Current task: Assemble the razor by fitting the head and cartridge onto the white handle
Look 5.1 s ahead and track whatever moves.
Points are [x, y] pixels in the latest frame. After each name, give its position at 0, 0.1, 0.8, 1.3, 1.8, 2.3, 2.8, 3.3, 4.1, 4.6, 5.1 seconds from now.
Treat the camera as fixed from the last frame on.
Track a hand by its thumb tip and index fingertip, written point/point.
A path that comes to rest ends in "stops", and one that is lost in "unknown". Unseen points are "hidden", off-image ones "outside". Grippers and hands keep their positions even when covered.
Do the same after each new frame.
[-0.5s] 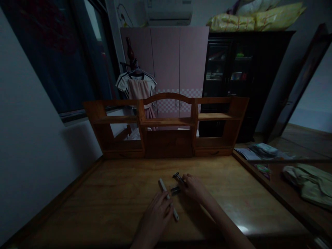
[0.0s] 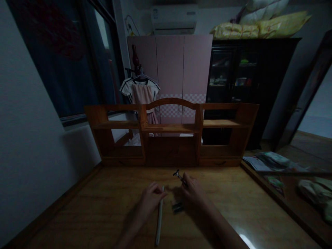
dark razor handle: [184, 181] [183, 179] [184, 181] [184, 182] [186, 181] [186, 182] [187, 182] [192, 177] [192, 179] stops
small dark razor cartridge: [176, 173] [175, 173] [176, 178] [176, 178] [177, 177] [176, 179] [169, 203] [168, 201] [166, 197] [167, 198] hidden
left hand: [166, 191]/[162, 194] [167, 176]/[167, 183] [173, 174]/[177, 177] [176, 177]/[178, 178] [175, 177]/[177, 176] [173, 178]/[177, 179] [175, 180]/[178, 179] [166, 203]/[168, 195] [164, 196]/[165, 198] [167, 196]/[166, 197] [180, 203]/[180, 206]
right hand: [184, 184]/[182, 179] [185, 184]/[182, 178] [182, 183]/[183, 185] [181, 183]/[184, 185] [181, 181]/[184, 183] [181, 182]/[183, 188] [183, 180]/[185, 187] [188, 175]/[189, 181] [188, 177]/[189, 182] stops

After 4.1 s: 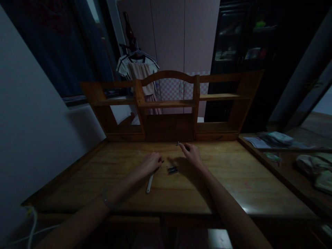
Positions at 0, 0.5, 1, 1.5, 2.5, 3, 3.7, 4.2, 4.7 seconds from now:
white toothbrush: [151, 178] [151, 178] [151, 178] [151, 178] [151, 178] [151, 178] [151, 178] [152, 176] [156, 158]
small dark razor cartridge: [162, 162] [162, 161] hidden hidden [169, 163] [173, 165] stops
left hand: [160, 162]/[161, 163] [163, 161]/[161, 161] [172, 164]/[173, 166] [168, 169]/[168, 170] [168, 163]/[167, 162] [173, 164]/[174, 163] [174, 166]/[173, 161] [155, 164]/[151, 165] [157, 158]/[156, 160]
right hand: [181, 145]/[183, 150] [181, 145]/[183, 150] [180, 146]/[182, 152] [178, 148]/[181, 154] [177, 149]/[181, 155] [178, 148]/[181, 154] [184, 143]/[185, 148] [188, 147]/[187, 147] [186, 146]/[184, 146]

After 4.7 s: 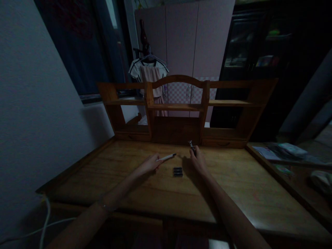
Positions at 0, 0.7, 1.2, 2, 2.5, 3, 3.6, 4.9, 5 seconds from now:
dark razor handle: [193, 149] [179, 151] [174, 153] [166, 151] stops
white toothbrush: [162, 160] [180, 146] [172, 150] [185, 144] [183, 146] [182, 150] stops
left hand: [163, 159]/[162, 162] [178, 151]/[184, 155] [173, 146]/[177, 153] [166, 144]/[167, 153] [168, 146]/[168, 155] [167, 147]/[165, 155] stops
right hand: [192, 150]/[191, 150] [178, 152]/[176, 149] [181, 148]/[177, 150] [187, 149]/[185, 146] [185, 149]/[183, 149] [184, 150]/[182, 155] stops

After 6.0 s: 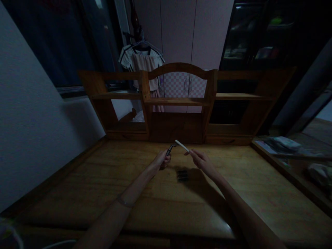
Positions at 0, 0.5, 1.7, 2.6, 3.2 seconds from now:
left hand: [169, 149]/[165, 158] [169, 149]/[165, 158] [168, 148]/[166, 158] [175, 149]/[178, 149] [175, 149]/[178, 149]

